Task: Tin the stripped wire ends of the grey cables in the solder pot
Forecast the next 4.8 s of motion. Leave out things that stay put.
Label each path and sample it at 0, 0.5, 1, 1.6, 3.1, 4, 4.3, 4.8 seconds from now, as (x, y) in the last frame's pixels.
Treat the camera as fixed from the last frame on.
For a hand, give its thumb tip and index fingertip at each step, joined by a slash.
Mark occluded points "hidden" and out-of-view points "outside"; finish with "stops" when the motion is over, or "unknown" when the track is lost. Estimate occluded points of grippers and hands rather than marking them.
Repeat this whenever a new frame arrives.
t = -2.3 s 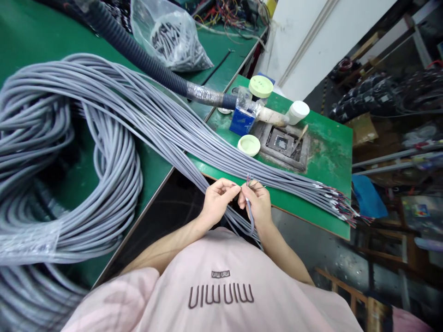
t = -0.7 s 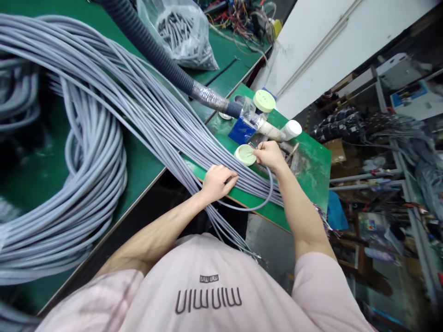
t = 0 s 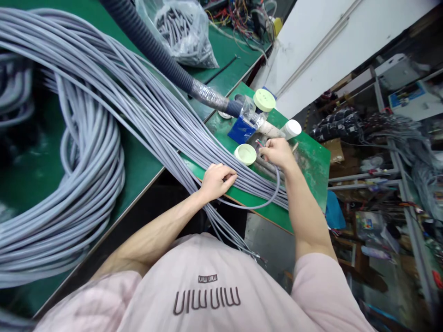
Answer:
grey cable with stripped wire ends: (278, 179) (289, 178) (284, 175) (292, 211) (264, 236) stops
left hand: (237, 176)/(235, 178) (238, 177)/(235, 179) (238, 176)/(235, 179) (238, 177)/(235, 179) (250, 213)/(252, 205) (255, 206)/(249, 205) (253, 205)/(248, 204) (252, 205)/(244, 207)
right hand: (262, 151)/(265, 155) (283, 154)/(284, 160) (281, 155)/(281, 159) (281, 182)/(283, 186) (254, 212)/(248, 190) (251, 212)/(242, 191) stops

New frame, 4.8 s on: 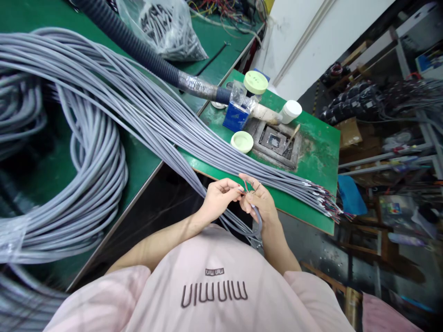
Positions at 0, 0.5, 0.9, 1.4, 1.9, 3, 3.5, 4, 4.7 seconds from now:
grey cable with stripped wire ends: (258, 216) (258, 217) (258, 218) (257, 217) (258, 217) (258, 217) (258, 219) (259, 219) (257, 203)
left hand: (246, 188)/(240, 191) (242, 186)/(241, 192) (246, 190)/(242, 191) (243, 188)/(240, 189) (241, 185)/(238, 187) (239, 187)/(233, 186) (239, 195)/(235, 193) (238, 197)/(238, 195) (251, 191)/(246, 191)
right hand: (244, 194)/(239, 176) (244, 197)/(236, 177) (243, 197)/(234, 177) (243, 196)/(235, 176) (244, 198)/(238, 179) (242, 198)/(234, 180) (240, 202)/(232, 181) (240, 201)/(232, 181) (241, 197)/(244, 179)

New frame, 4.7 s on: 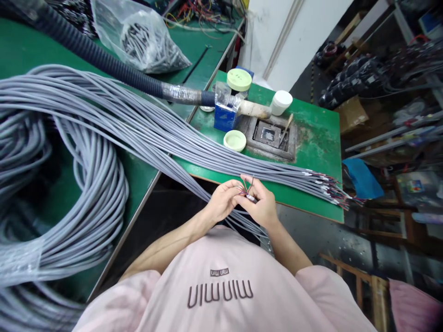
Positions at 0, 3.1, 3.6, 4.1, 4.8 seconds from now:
grey cable with stripped wire ends: (253, 200) (282, 157) (283, 153) (303, 209) (286, 227)
right hand: (237, 196)/(239, 178) (270, 131)/(273, 135) (272, 130)/(277, 134) (320, 182)/(325, 185) (290, 204)/(291, 208)

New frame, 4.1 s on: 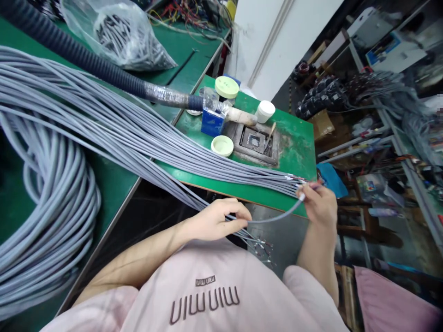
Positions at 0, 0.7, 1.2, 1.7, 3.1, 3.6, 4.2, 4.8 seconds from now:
grey cable with stripped wire ends: (289, 212) (273, 230) (268, 227) hidden hidden hidden hidden hidden
left hand: (248, 222)/(252, 223) (238, 204)/(240, 202) (236, 202)/(238, 200) (230, 190)/(232, 181) (245, 208)/(242, 210) (244, 205)/(240, 211) (244, 207)/(240, 208) (238, 197)/(234, 196)
right hand: (302, 186)/(306, 189) (276, 207)/(278, 211) (267, 204)/(270, 210) (286, 219)/(288, 210) (245, 224)/(235, 218) (241, 216)/(233, 220) (238, 214)/(238, 223) (246, 209)/(240, 219)

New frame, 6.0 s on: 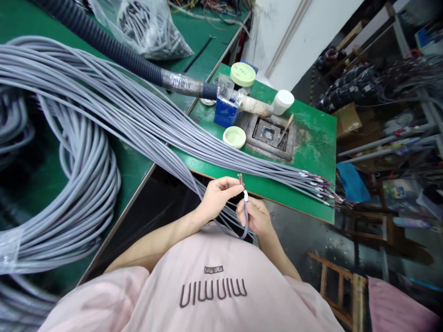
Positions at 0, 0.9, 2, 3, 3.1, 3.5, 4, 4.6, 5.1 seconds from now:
grey cable with stripped wire ends: (246, 214) (244, 212) (251, 211) (253, 194) (261, 181) (265, 168) (263, 168) (281, 160) (280, 161)
left hand: (244, 187)/(240, 187) (240, 185)/(239, 183) (242, 193)/(242, 193) (246, 179)/(242, 181) (243, 176)/(239, 173) (226, 162)/(225, 154) stops
right hand: (247, 203)/(239, 210) (240, 201)/(235, 210) (247, 196)/(240, 203) (251, 174)/(253, 184) (253, 162)/(259, 174) (241, 131)/(246, 139) (235, 134)/(239, 137) (274, 130)/(275, 135) (273, 132)/(274, 137)

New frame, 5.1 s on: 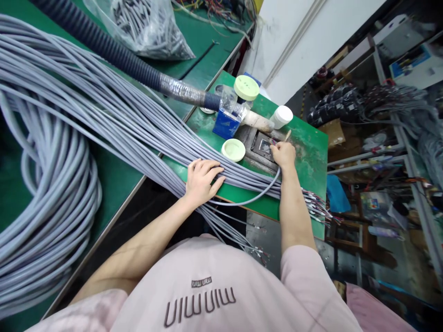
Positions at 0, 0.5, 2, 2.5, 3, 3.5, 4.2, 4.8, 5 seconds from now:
grey cable with stripped wire ends: (277, 175) (278, 175) (279, 178) (263, 223) (250, 228) (251, 226) (249, 232) (246, 235) (242, 232)
left hand: (223, 178)/(224, 171) (224, 178)/(224, 171) (224, 178)/(224, 171) (240, 199)/(242, 193) (247, 204)/(243, 199) (253, 208)/(251, 204) (260, 223)/(258, 227) (258, 226)/(257, 227) (254, 221)/(249, 223)
right hand: (272, 146)/(272, 151) (273, 145)/(273, 150) (275, 147)/(276, 154) (262, 188)/(265, 202) (249, 198)/(252, 212) (251, 207)/(253, 190) (257, 205)/(254, 204) (286, 187)/(286, 199) (267, 199)/(267, 206)

